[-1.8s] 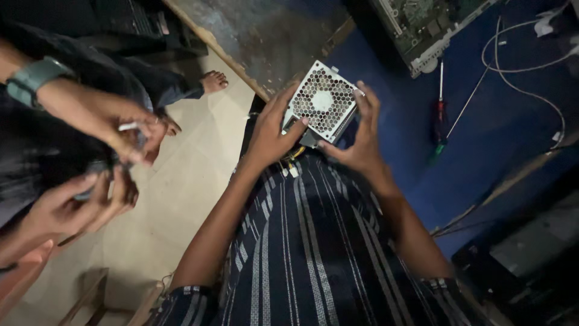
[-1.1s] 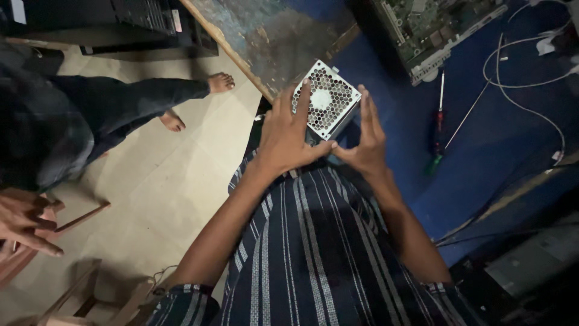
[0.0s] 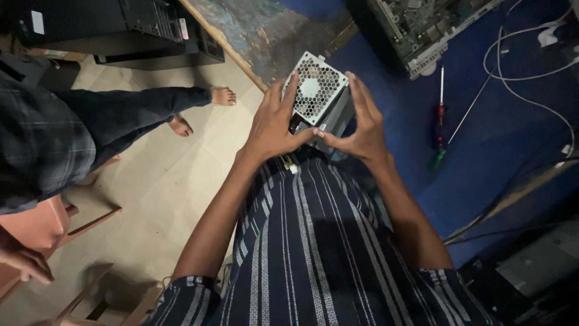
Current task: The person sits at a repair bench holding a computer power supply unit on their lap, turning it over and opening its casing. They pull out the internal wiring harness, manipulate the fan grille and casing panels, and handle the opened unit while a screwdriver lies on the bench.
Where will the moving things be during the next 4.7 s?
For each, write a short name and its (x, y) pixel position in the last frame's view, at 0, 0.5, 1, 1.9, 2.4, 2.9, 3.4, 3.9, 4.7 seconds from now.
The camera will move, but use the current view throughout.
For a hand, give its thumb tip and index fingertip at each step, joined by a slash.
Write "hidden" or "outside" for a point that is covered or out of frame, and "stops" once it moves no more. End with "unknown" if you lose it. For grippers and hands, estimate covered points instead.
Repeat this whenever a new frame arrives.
grey metal power supply unit: (319, 96) (323, 99) (322, 99) (322, 101) (320, 99) (323, 100) (323, 100) (331, 102) (333, 116)
left hand: (314, 131)/(292, 71) (320, 136)/(296, 75) (319, 135)/(296, 74) (330, 133)/(297, 80) (326, 129)/(297, 76) (333, 129)/(299, 77) (331, 129)/(301, 77) (333, 139)/(316, 78) (321, 158)/(327, 102)
right hand: (317, 131)/(352, 75) (322, 135)/(355, 78) (320, 133)/(354, 78) (330, 131)/(355, 81) (324, 128)/(355, 81) (330, 127)/(358, 84) (322, 127)/(357, 86) (325, 142)/(337, 99) (330, 149)/(339, 118)

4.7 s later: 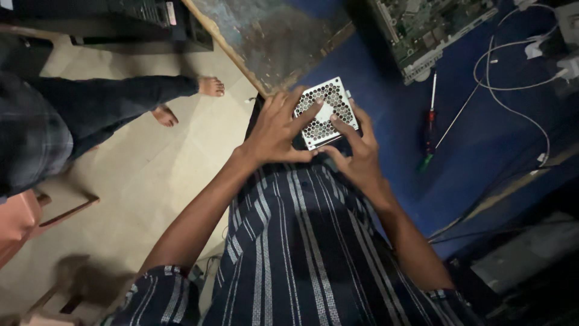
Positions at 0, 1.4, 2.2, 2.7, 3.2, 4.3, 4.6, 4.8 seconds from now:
grey metal power supply unit: (326, 116) (336, 116) (347, 115) (352, 114) (350, 121) (346, 126) (345, 127) (344, 130)
left hand: (312, 157)/(321, 102) (311, 108)/(311, 93) (328, 106)/(337, 69) (327, 126)/(338, 68) (333, 131)/(342, 81) (340, 146)/(330, 102) (340, 148)/(331, 107) (339, 151)/(333, 110)
right hand: (322, 149)/(333, 119) (317, 128)/(326, 68) (336, 130)/(343, 71) (343, 136)/(343, 70) (341, 136)/(360, 75) (337, 138)/(358, 100) (332, 141)/(355, 99) (334, 139)/(360, 107)

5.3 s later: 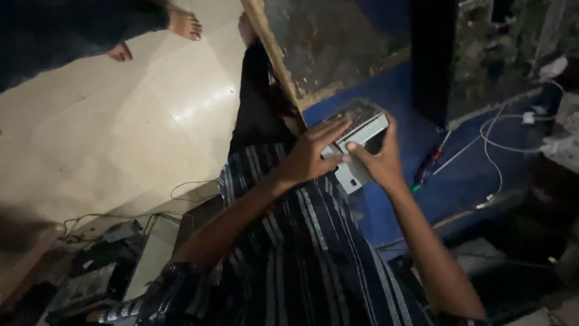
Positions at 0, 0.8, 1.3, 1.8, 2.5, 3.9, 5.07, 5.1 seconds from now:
left hand: (349, 160)/(348, 120) (345, 153)/(346, 124) (327, 152)/(337, 116) (327, 149)/(334, 121) (335, 153)/(334, 115) (332, 143)/(340, 124) (344, 144)/(342, 129) (344, 145)/(342, 129)
right hand: (348, 144)/(377, 109) (343, 145)/(370, 115) (333, 144)/(375, 106) (339, 156)/(368, 116) (374, 140)/(392, 106) (343, 150)/(385, 116) stops

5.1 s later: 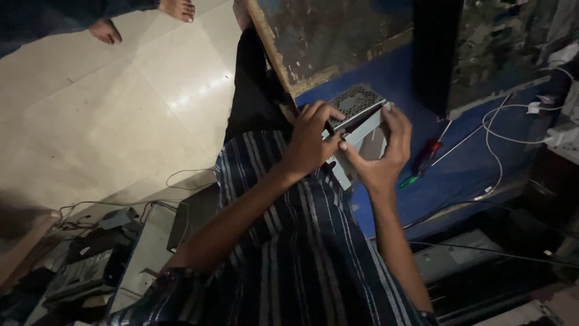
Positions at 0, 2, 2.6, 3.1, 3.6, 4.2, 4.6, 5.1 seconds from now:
grey metal power supply unit: (357, 132) (352, 132) (354, 131) (353, 130) (352, 129) (354, 144) (348, 136) (358, 143)
long green-handled screwdriver: (445, 155) (453, 181) (445, 180) (447, 178) (429, 169) (416, 127) (404, 88) (406, 89)
left hand: (339, 133)/(338, 117) (336, 142)/(328, 119) (343, 144)/(340, 126) (346, 143)/(342, 126) (343, 143)/(340, 124) (394, 107)/(402, 84) (402, 104)/(410, 74) (406, 104)/(407, 83)
right hand: (340, 140)/(384, 108) (443, 205)/(447, 204) (483, 223)/(490, 224) (481, 225)/(481, 220) (449, 226)/(448, 206) (424, 92)/(472, 42) (324, 144)/(389, 110) (337, 143)/(394, 113)

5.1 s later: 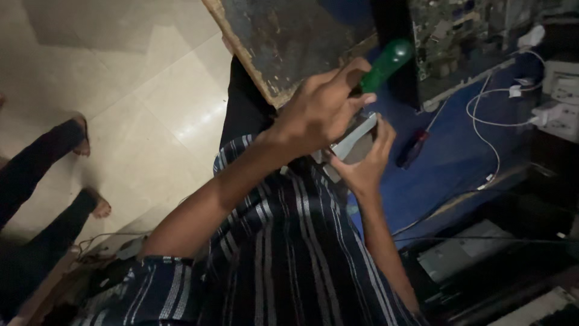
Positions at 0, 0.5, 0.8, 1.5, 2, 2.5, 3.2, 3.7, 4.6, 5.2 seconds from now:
grey metal power supply unit: (346, 145) (348, 147) (352, 162) (354, 154) (352, 150) (359, 151) (346, 149) (342, 149) (339, 146) (339, 144)
long green-handled screwdriver: (369, 86) (373, 83) (375, 86) (392, 84) (396, 86) (409, 85) (394, 88) (385, 88) (373, 80) (373, 86)
left hand: (374, 100)/(371, 81) (381, 98)/(379, 79) (379, 96)/(381, 76) (392, 96)/(394, 73) (396, 94)/(400, 67) (402, 93)/(407, 79) (392, 94)/(396, 85) (389, 99)/(391, 63) (380, 95)/(376, 58) (378, 108)/(377, 71)
right hand: (329, 148)/(376, 113) (330, 155)/(379, 118) (331, 173)/(391, 130) (330, 152)/(367, 110) (339, 152)/(365, 114) (378, 128)/(381, 132) (347, 159)/(374, 126) (337, 154)/(369, 118) (331, 157)/(371, 116) (339, 153)/(370, 115)

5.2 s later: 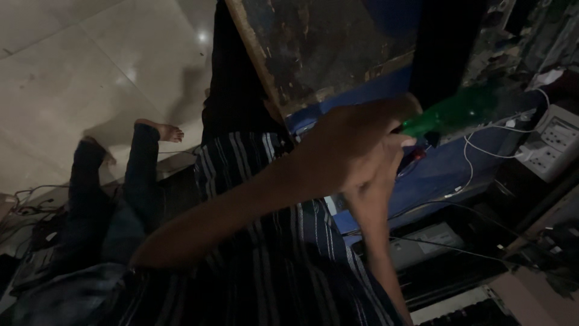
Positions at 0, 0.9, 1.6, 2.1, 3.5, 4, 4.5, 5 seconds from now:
grey metal power supply unit: (344, 163) (340, 147) (336, 147) (334, 147) (335, 128) (334, 124) (338, 112) (340, 110)
long green-handled screwdriver: (405, 128) (382, 163) hidden hidden hidden hidden hidden hidden
left hand: (403, 151)/(416, 115) (368, 167)/(379, 155) outside unknown
right hand: (339, 167)/(378, 130) (340, 165)/(368, 138) (328, 151)/(374, 117) (326, 155)/(370, 120) (306, 160)/(360, 120) (298, 151)/(356, 108) (310, 149)/(363, 104) (314, 148)/(368, 96)

